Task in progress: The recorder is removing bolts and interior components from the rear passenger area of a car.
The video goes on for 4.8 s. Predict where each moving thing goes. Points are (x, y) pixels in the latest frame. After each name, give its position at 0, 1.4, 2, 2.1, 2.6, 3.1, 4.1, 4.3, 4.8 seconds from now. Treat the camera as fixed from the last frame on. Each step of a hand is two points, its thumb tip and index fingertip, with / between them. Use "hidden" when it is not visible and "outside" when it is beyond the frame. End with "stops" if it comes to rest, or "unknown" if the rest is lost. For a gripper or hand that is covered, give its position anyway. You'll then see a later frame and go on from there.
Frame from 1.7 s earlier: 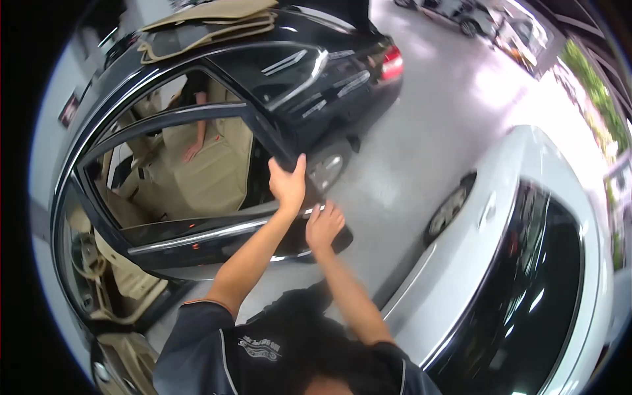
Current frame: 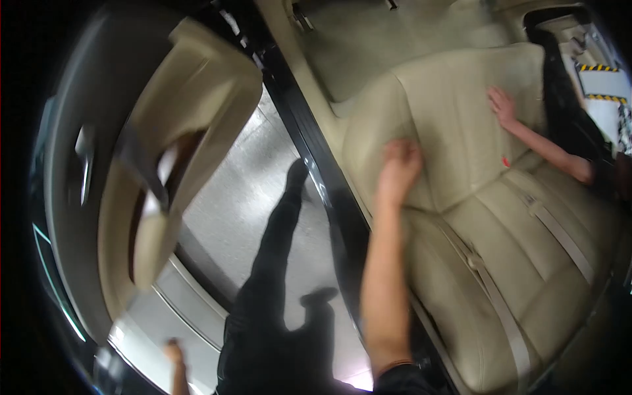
left hand: (166, 349)/(161, 351) (378, 281)/(377, 281) (462, 185)/(453, 197) (475, 172)/(465, 187) (483, 126)/(468, 133) (495, 177)/(481, 179) (465, 127)/(459, 139) (464, 131)/(457, 142) (465, 134)/(459, 145)
right hand: (399, 143)/(397, 142) (448, 70)/(451, 66) (443, 74)/(447, 71) (440, 73)/(444, 70) (443, 73)/(446, 68) (448, 59)/(449, 59) stops

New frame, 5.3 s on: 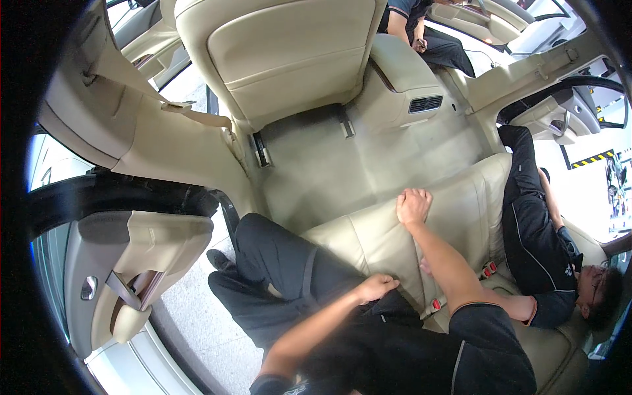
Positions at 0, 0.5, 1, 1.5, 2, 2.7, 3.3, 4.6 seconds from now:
silver seat bolt: hidden hidden hidden hidden hidden hidden (403, 72) (330, 163)
left hand: (399, 282)/(392, 293) (396, 273)/(393, 284) (389, 273)/(390, 278) (383, 273)/(388, 273) (383, 270)/(387, 272) (381, 266)/(384, 269) (386, 263)/(391, 267) (317, 170)/(327, 174)
right hand: (403, 195)/(405, 195) (404, 195)/(406, 193) (402, 195)/(405, 195) (401, 194)/(404, 194) (402, 194)/(404, 193) (411, 111)/(388, 118) (411, 69)/(392, 76) (329, 153)/(321, 152)

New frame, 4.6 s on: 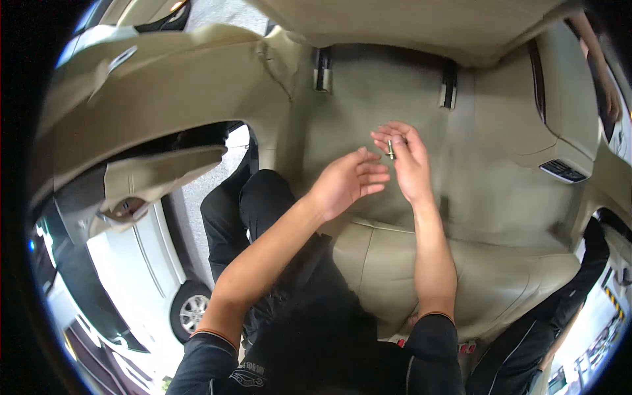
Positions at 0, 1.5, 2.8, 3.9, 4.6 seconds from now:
silver seat bolt: (391, 149) (415, 158) (408, 163) stops
left hand: (366, 152)/(381, 160) (327, 91)/(321, 86) (318, 73)/(316, 74) (318, 87)/(314, 82) (319, 86)/(317, 82)
right hand: (396, 135)/(388, 124) (422, 147)/(411, 147) (416, 152)/(403, 152) stops

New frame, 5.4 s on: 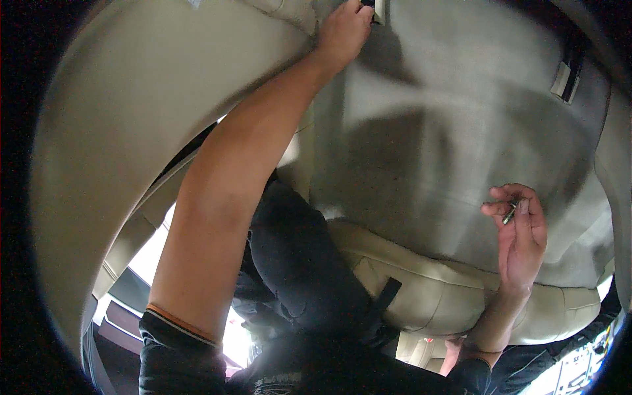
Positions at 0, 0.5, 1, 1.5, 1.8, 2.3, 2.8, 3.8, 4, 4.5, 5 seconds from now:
silver seat bolt: (511, 212) (511, 212) (511, 210) (512, 210) (504, 210) (508, 214) (515, 209) (515, 205) (515, 207) (509, 205) (493, 206)
left hand: (361, 20)/(360, 16) (365, 17)/(363, 12) (366, 12)/(362, 11) (366, 7)/(366, 7) (363, 7)/(363, 4) (368, 4)/outside outside outside outside outside outside
right hand: (526, 201)/(507, 187) (525, 200)/(509, 188) (526, 198)/(509, 186) (527, 201)/(510, 190) (519, 201)/(504, 188) (519, 201)/(503, 190) (531, 199)/(511, 185) (531, 196)/(511, 181) (530, 198)/(512, 181) (529, 190)/(509, 177) (510, 181)/(491, 172)

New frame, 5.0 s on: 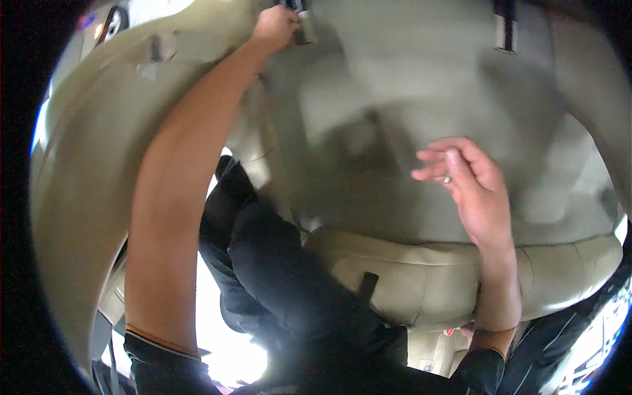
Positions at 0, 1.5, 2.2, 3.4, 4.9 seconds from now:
silver seat bolt: (447, 179) hidden (470, 89) (511, 33) (511, 46)
left hand: (297, 25)/(295, 20) (453, 123)/(449, 108) (436, 82)/(437, 69) (496, 28)/(496, 19) (498, 41)/(499, 29)
right hand: (457, 148)/(437, 146) (443, 128)/(461, 101) (429, 142)/(451, 121) (423, 159)/(438, 142) (420, 153)/(432, 138)

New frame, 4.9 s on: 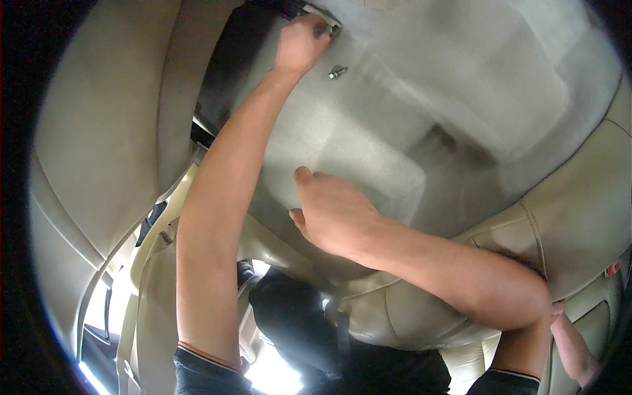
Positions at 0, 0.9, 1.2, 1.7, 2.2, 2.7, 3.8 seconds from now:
silver seat bolt: (322, 31) (331, 30) (328, 44) (323, 69) (319, 97) (304, 80) (304, 80)
left hand: (328, 32)/(321, 21) (333, 36)/(324, 27) (326, 33)/(310, 19) (315, 29)/(298, 14) (313, 95)/(321, 108) (358, 168)/(355, 165) (330, 170)/(331, 175)
right hand: (302, 211)/(312, 188) (300, 213)/(310, 192) (299, 212)/(309, 190) (298, 214)/(309, 193) (307, 212)/(311, 184) (314, 209)/(320, 177) (298, 219)/(306, 195)

